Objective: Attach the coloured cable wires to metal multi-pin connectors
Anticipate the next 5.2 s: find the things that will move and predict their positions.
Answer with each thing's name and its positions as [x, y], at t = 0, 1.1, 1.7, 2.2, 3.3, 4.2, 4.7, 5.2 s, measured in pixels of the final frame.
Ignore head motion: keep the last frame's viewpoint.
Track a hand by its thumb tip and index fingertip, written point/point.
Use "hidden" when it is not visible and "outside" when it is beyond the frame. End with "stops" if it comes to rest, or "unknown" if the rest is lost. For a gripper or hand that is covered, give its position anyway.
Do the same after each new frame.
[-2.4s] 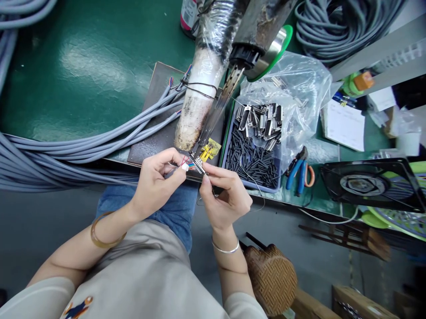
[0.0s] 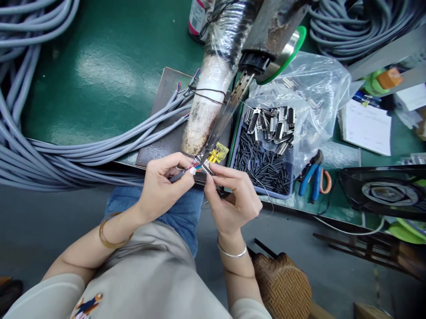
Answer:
left hand: [195, 169]/[196, 176] [195, 180]/[192, 185] [194, 174]/[193, 177] [196, 171]/[193, 175] [195, 178]/[194, 181] [196, 170]/[194, 174] [198, 176]/[196, 180] [197, 172]/[194, 175]

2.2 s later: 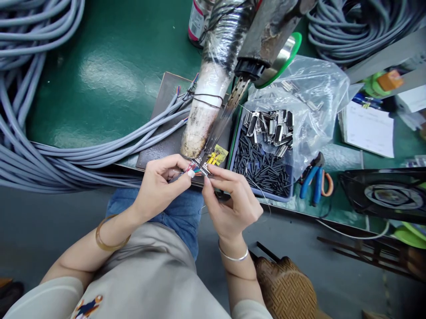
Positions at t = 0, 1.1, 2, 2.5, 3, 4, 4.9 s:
grey cable with metal multi-pin connector: [200, 167] [197, 172] [200, 167] [195, 170] [197, 167] [202, 178] [198, 168]
thin solder wire: [262, 192] [260, 198] [262, 192] [263, 194] [262, 193] [277, 179] [264, 196]
left hand: [195, 174]/[192, 178] [194, 181]/[193, 184] [195, 172]/[193, 177] [197, 179]/[195, 183] [196, 175]/[193, 178] [201, 185]/[191, 185] [201, 177]/[190, 177]
right hand: [205, 179]/[206, 185] [205, 184]/[204, 190] [203, 177]/[204, 183] [205, 180]/[206, 183] [204, 177]/[204, 183] [267, 203]/[278, 196] [203, 180]/[202, 187]

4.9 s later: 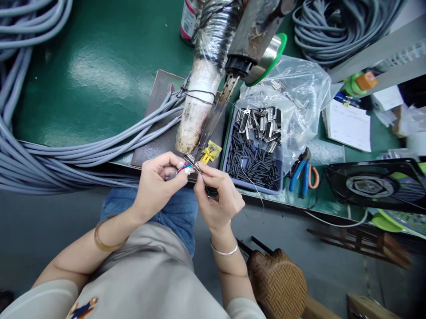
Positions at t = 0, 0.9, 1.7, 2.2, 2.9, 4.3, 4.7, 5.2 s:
grey cable with metal multi-pin connector: [192, 164] [192, 165] [191, 162] [190, 162] [200, 188] [191, 185] [190, 173] [193, 166]
thin solder wire: [256, 188] [254, 185] [253, 184] [252, 181] [259, 190] [255, 199] [218, 189] [250, 192]
left hand: [196, 172]/[185, 173] [197, 172]/[185, 173] [198, 165]/[186, 169] [199, 164]/[185, 170] [194, 200]/[193, 187] [186, 194]/[180, 192] [186, 182]/[180, 180] [188, 174]/[184, 173]
right hand: [198, 176]/[197, 182] [196, 175]/[197, 181] [197, 172]/[197, 178] [194, 172]/[194, 178] [202, 188]/[206, 195] [254, 209]/[266, 199] [215, 192]/[217, 185] [197, 178]/[195, 180]

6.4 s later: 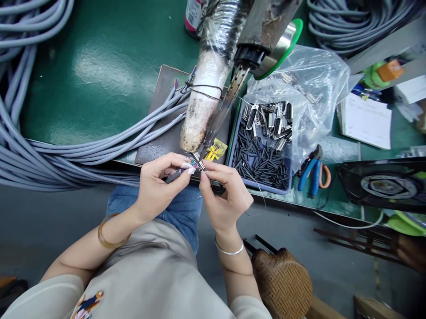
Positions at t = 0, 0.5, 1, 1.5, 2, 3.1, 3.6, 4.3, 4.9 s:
grey cable with metal multi-pin connector: [196, 162] [195, 160] [198, 159] [200, 170] [194, 250] [205, 198] [203, 196] [202, 200] [195, 197]
thin solder wire: [258, 185] [257, 183] [256, 182] [250, 192] hidden [302, 239] [287, 232] [290, 236] [284, 234]
left hand: [194, 171]/[192, 171] [190, 167]/[188, 168] [192, 164]/[190, 167] [195, 180]/[191, 181] [173, 262]/[176, 252] [201, 206]/[192, 196] [202, 207]/[193, 199] [189, 207]/[195, 191] [197, 208]/[186, 203]
right hand: [202, 173]/[202, 175] [201, 171]/[201, 171] [201, 168]/[201, 167] [249, 189]/[243, 190] unknown

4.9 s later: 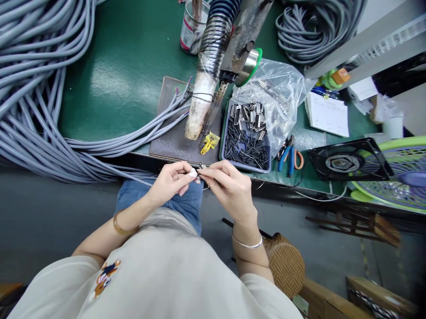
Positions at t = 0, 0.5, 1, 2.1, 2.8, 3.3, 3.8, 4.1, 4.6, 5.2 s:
grey cable with metal multi-pin connector: [200, 171] [203, 179] [202, 186] [199, 155] [200, 146] [199, 147] [200, 145] [198, 148] [200, 145] [199, 150]
thin solder wire: [260, 185] [260, 185] [258, 186] [253, 172] [250, 163] [250, 163] [248, 163] [250, 164] [250, 164] [251, 167]
left hand: [203, 174]/[194, 178] [199, 188]/[197, 176] [207, 185]/[200, 189] [201, 164]/[192, 164] [195, 150]/[195, 155] [194, 151]/[193, 155] [196, 149]/[194, 153] [195, 152]/[194, 156] [195, 150]/[195, 154] [193, 156]/[194, 159]
right hand: [204, 175]/[196, 173] [202, 179]/[203, 185] [203, 178]/[213, 194] [207, 164]/[206, 168] [207, 153]/[205, 156] [205, 153]/[203, 158] [204, 152]/[203, 156] [205, 155]/[204, 160] [204, 150]/[202, 154] [205, 157]/[204, 163]

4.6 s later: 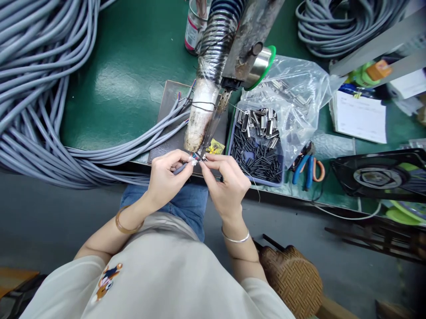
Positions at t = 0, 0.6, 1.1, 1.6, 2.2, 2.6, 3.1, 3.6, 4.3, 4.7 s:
grey cable with metal multi-pin connector: [199, 158] [199, 162] [201, 196] hidden hidden hidden hidden hidden hidden hidden
thin solder wire: [255, 183] [257, 186] [235, 202] hidden hidden hidden hidden hidden hidden hidden
grey cable with bare coloured wire ends: hidden hidden hidden [150, 138] [144, 138] [66, 96] [178, 220] [197, 177] [185, 198] [185, 205]
left hand: [194, 162]/[194, 166] [193, 168]/[193, 171] [196, 202]/[197, 204] [149, 149]/[149, 150] [144, 151]/[141, 148] [81, 114]/[78, 121] [162, 230]/[164, 223] [196, 186]/[195, 182] [163, 173]/[163, 166] [148, 134]/[152, 136]
right hand: [203, 164]/[201, 168] [205, 171]/[204, 177] [250, 202]/[241, 200] [219, 204]/[219, 208] [219, 198]/[209, 191] [245, 204]/[236, 193] [260, 186]/[241, 181] [208, 181]/[208, 173] [200, 198]/[197, 197] [201, 206]/[199, 206]

